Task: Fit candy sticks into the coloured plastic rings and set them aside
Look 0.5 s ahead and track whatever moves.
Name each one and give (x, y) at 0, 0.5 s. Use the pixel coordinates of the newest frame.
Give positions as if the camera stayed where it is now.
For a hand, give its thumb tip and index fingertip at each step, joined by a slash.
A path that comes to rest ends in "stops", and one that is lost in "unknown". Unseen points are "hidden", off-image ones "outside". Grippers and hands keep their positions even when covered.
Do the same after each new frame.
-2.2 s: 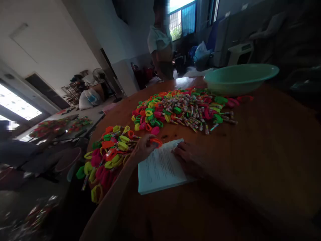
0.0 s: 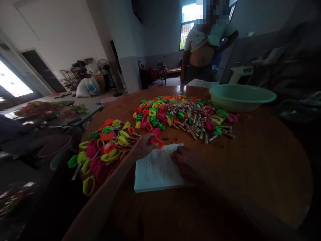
wrapped candy stick: (172, 153) (169, 146)
right hand: (176, 158)/(174, 160) (168, 149)/(170, 153)

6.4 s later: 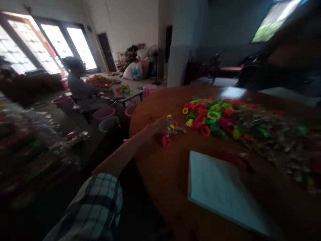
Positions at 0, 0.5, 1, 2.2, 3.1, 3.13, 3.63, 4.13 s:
bunch of yellow and orange candy rings: (171, 124) (128, 132) hidden hidden hidden hidden hidden hidden
pink ring with candy stick: (166, 141) (124, 153) hidden hidden hidden hidden hidden hidden
pink plastic ring: hidden hidden hidden (226, 155) (219, 149) (218, 150) stops
wrapped candy stick: hidden hidden hidden hidden (238, 166) (237, 166) (232, 160) (229, 160)
left hand: (174, 133)/(175, 125) (138, 134)/(137, 129) (205, 147)/(208, 135) (229, 160)/(233, 154) (222, 152)/(223, 146) (220, 153)/(221, 148) (220, 157)/(222, 155) (221, 157)/(224, 155)

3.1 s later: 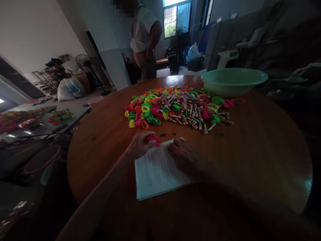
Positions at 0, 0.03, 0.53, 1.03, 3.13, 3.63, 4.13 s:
wrapped candy stick: (169, 145) (169, 145) (162, 144) (162, 144) hidden hidden hidden
orange plastic ring: (145, 125) (145, 125) (145, 125) (145, 125) (145, 125) (146, 130) (147, 138)
left hand: (155, 142)/(156, 135) (154, 143)/(155, 137) (154, 147)/(156, 143) (154, 147)/(157, 143) unknown
right hand: (171, 150)/(171, 152) (170, 150)/(170, 151) (162, 147)/(163, 149) (166, 150)/(164, 151) unknown

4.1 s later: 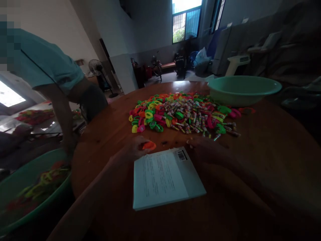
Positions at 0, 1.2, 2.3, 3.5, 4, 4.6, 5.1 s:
orange plastic ring: (149, 146) (152, 153) (152, 153) hidden (101, 163) stops
wrapped candy stick: (190, 143) (160, 153) (161, 153) hidden (113, 159) stops
yellow plastic ring: (134, 129) (134, 129) (134, 129) (134, 129) (138, 136) (143, 145) (151, 151)
wrapped candy stick: hidden hidden hidden hidden (173, 152) (173, 151) (171, 158)
left hand: (151, 148)/(151, 144) (153, 156)/(155, 154) (152, 156)/(155, 152) unknown
right hand: (198, 149)/(191, 150) (159, 157)/(158, 158) (164, 161)/(159, 157) unknown

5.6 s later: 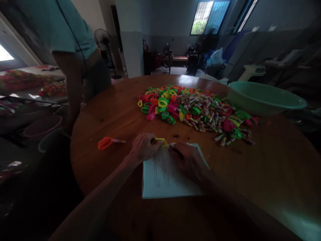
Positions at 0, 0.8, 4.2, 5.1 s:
yellow plastic ring: (160, 142) (161, 142) (120, 138) (120, 138)
wrapped candy stick: (172, 145) (170, 145) hidden (126, 149)
pink plastic ring: (151, 116) (151, 116) (153, 132) (167, 141)
wrapped candy stick: hidden hidden (223, 132) (176, 142)
left hand: (160, 141)/(153, 146) (161, 141)/(154, 146) (158, 125)/(156, 126) (171, 133)/(166, 137)
right hand: (171, 149)/(170, 152) (175, 153)/(169, 152) (220, 132)/(218, 138) (174, 147)/(173, 150)

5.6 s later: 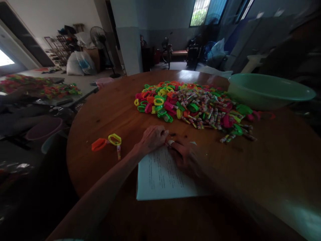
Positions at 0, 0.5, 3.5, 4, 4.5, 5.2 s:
pink plastic ring: (165, 140) (165, 140) hidden (111, 128) stops
wrapped candy stick: (171, 143) (170, 144) hidden (120, 135) stops
green plastic ring: (169, 118) (169, 118) (169, 118) (169, 116) (166, 127) (166, 142)
wrapped candy stick: hidden hidden hidden (202, 136) (205, 135) (177, 142)
right hand: (171, 148)/(170, 150) (171, 148)/(169, 152) (216, 140)/(213, 141) (208, 144)/(199, 140) (204, 140)/(199, 143) (178, 147)/(175, 148)

